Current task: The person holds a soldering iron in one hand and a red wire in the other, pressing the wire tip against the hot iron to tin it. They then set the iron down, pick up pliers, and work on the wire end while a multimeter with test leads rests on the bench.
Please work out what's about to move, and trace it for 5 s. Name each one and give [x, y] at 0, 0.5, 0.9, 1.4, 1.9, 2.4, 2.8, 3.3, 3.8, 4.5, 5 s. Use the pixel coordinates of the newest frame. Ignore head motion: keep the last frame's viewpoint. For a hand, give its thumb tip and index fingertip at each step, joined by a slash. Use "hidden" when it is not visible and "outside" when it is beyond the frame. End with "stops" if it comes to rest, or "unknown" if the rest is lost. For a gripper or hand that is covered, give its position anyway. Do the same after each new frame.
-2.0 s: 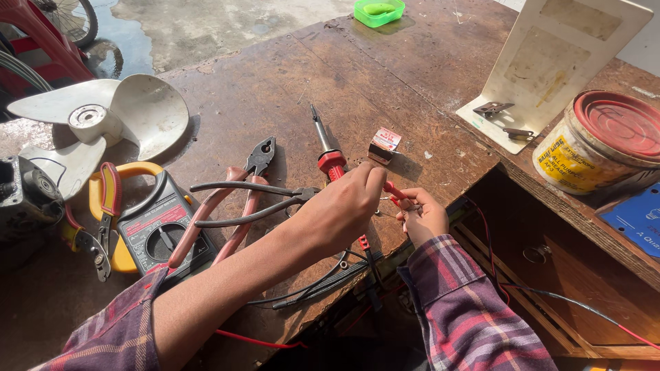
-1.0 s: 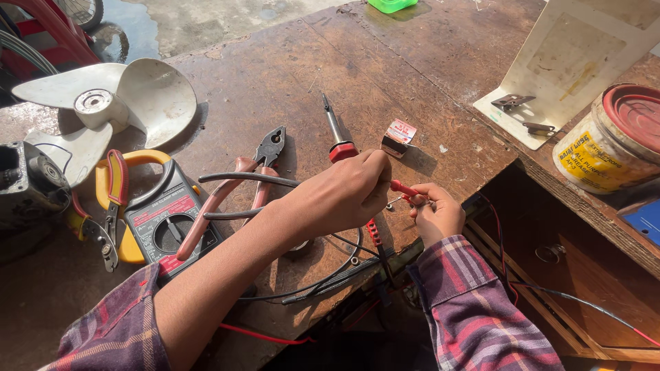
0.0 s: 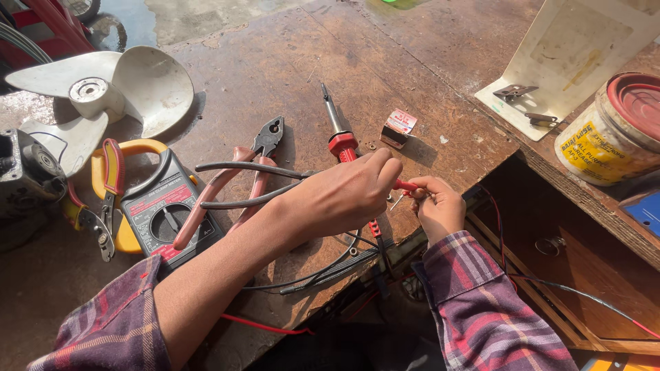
red test probe with wire: [406, 187] [410, 186] [405, 182] [408, 181] [417, 178] [419, 178] [420, 185] [386, 110] [372, 128] [388, 150] [406, 146]
black-handled cutting pliers: [263, 183] [263, 183] [263, 183] [263, 183] [263, 183] [263, 183] [263, 183] [263, 183] [263, 183] [263, 183] [290, 168]
left hand: [379, 199]/[377, 181] [394, 196]/[390, 177] [385, 194]/[380, 175] [380, 192]/[379, 172] [335, 115]/[325, 102] [373, 165]/[371, 151] [390, 193]/[410, 169] [346, 136]/[359, 97] [345, 143]/[354, 118] [372, 156]/[374, 144] [290, 178]/[268, 147]
right hand: [423, 194]/[408, 184] [418, 189]/[407, 188] [419, 189]/[409, 188] [420, 192]/[410, 187] [428, 189]/[420, 182] [425, 182]/[416, 180] [427, 180]/[417, 179] [403, 162]/[409, 166] [402, 149]/[405, 139] [379, 150]/[387, 147] [407, 150]/[399, 147]

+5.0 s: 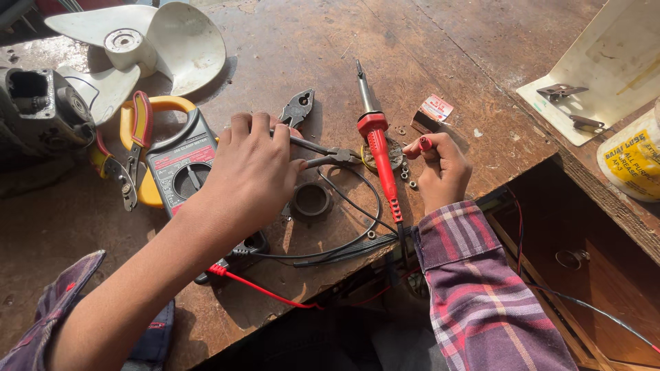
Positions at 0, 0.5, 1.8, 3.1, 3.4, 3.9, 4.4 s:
red test probe with wire: [426, 144] [421, 169] [427, 164] [424, 160] [424, 160] [422, 175] [424, 165]
black-handled cutting pliers: [304, 153] [311, 159] [327, 161] [368, 116] [358, 123] [354, 144] [357, 128]
left hand: [303, 163]/[285, 129] [289, 178]/[287, 146] [291, 157]/[313, 116] [331, 107]/[361, 65] [321, 123]/[351, 76] [326, 126]/[341, 103] [320, 122]/[360, 78]
right hand: [426, 148]/[418, 145] [417, 165]/[410, 170] [425, 166]/[419, 168] [428, 161]/[415, 160] [423, 161]/[414, 160] [415, 172]/[410, 165] [424, 164]/[415, 165]

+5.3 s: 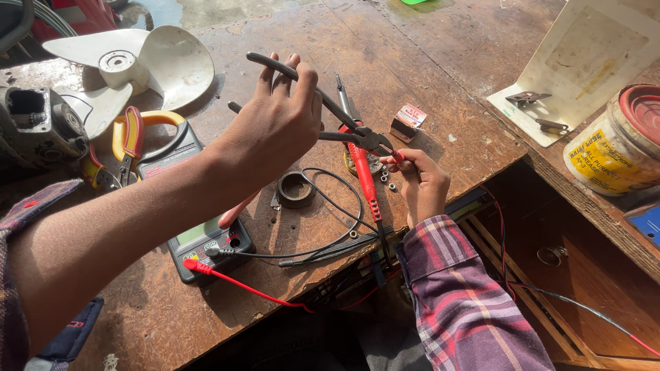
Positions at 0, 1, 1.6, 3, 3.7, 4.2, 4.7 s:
black-handled cutting pliers: [328, 117] [330, 116] [329, 118] [329, 131] [334, 124] [334, 127] [337, 129]
left hand: [302, 117]/[299, 89] [296, 115]/[301, 77] [304, 112]/[311, 75] [304, 119]/[298, 104] [302, 122]/[309, 89] [298, 118]/[306, 89] [310, 116]/[317, 86]
right hand: [400, 154]/[391, 155] [400, 158]/[393, 155] [398, 162]/[391, 159] [408, 162]/[406, 157] [405, 164]/[405, 158] stops

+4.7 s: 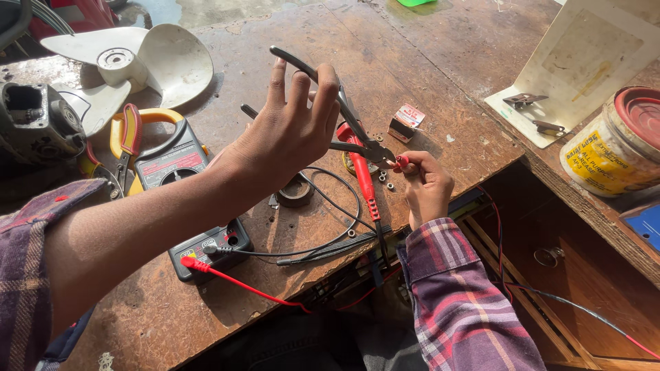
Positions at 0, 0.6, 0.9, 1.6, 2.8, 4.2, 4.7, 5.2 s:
black-handled cutting pliers: [336, 125] [340, 117] [343, 116] [339, 123] [330, 124] [328, 122] [325, 133] [330, 129]
left hand: [309, 112]/[317, 82] [316, 109]/[320, 81] [318, 104]/[322, 79] [316, 102]/[314, 87] [291, 121]/[294, 91] [287, 131]/[326, 77] [287, 130]/[302, 89] [294, 124]/[305, 86]
right hand: [401, 158]/[400, 158] [408, 156]/[402, 157] [408, 160]/[403, 156] [406, 159]/[399, 158] [396, 163]/[402, 158] [397, 165]/[409, 156] [391, 169]/[403, 159] [395, 171]/[407, 160]

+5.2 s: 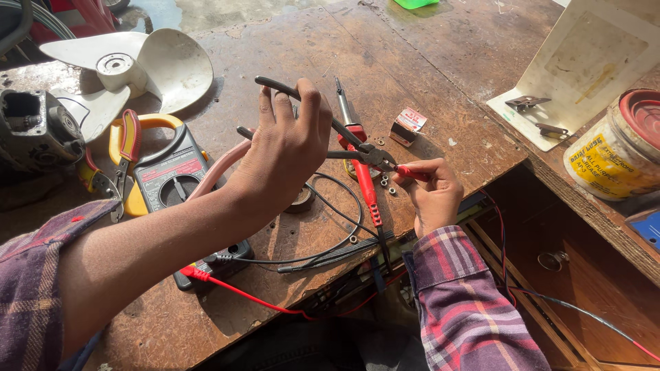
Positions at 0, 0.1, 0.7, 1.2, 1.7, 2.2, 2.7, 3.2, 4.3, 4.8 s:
red test probe with wire: [410, 172] [410, 172] [411, 172] [412, 172] [412, 171] [414, 171] [413, 169] [394, 158] [389, 157] [376, 156]
black-handled cutting pliers: [332, 136] [332, 136] [330, 136] [331, 138] [330, 140] [336, 141] [313, 127] [237, 122] [254, 125] [232, 123]
left hand: [295, 130]/[306, 92] [291, 137]/[306, 95] [294, 129]/[308, 92] [292, 130]/[318, 74] [295, 130]/[315, 95] [307, 131]/[315, 109] [272, 125]/[283, 92] [239, 137]/[210, 118] [284, 137]/[249, 120] [255, 147]/[224, 117]
right hand: [397, 177]/[410, 166] [399, 175]/[411, 166] [397, 176]/[409, 166] [399, 175]/[411, 166] [399, 176]/[410, 165] [401, 175]/[414, 166] [403, 172]/[413, 163] [394, 162]/[396, 161] [391, 160]/[391, 164] [379, 157]/[376, 162]

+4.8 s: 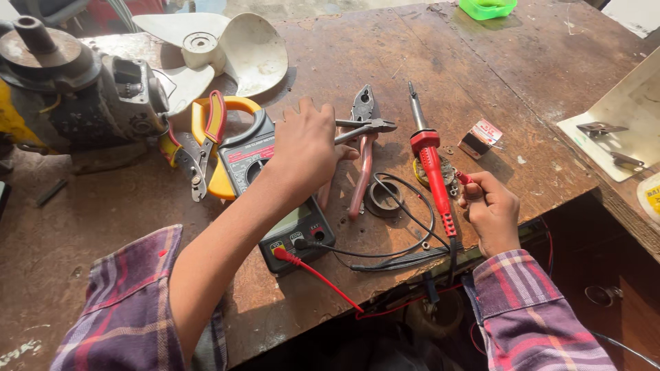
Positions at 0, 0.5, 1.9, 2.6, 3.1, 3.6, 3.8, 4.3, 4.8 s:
red test probe with wire: [464, 178] [471, 188] [487, 219] stops
black-handled cutting pliers: [342, 130] [342, 130] [364, 121] [442, 189] [441, 192] [442, 197] stops
left hand: [355, 156]/[327, 121] [395, 185]/[398, 168] [349, 138]/[353, 118] [410, 187]/[446, 154] [393, 185]/[427, 162] [397, 187]/[435, 167] [398, 190]/[435, 167] [413, 182]/[442, 168] [403, 175]/[446, 162]
right hand: [469, 180]/[462, 184] [475, 190]/[464, 195] [474, 189]/[478, 216] stops

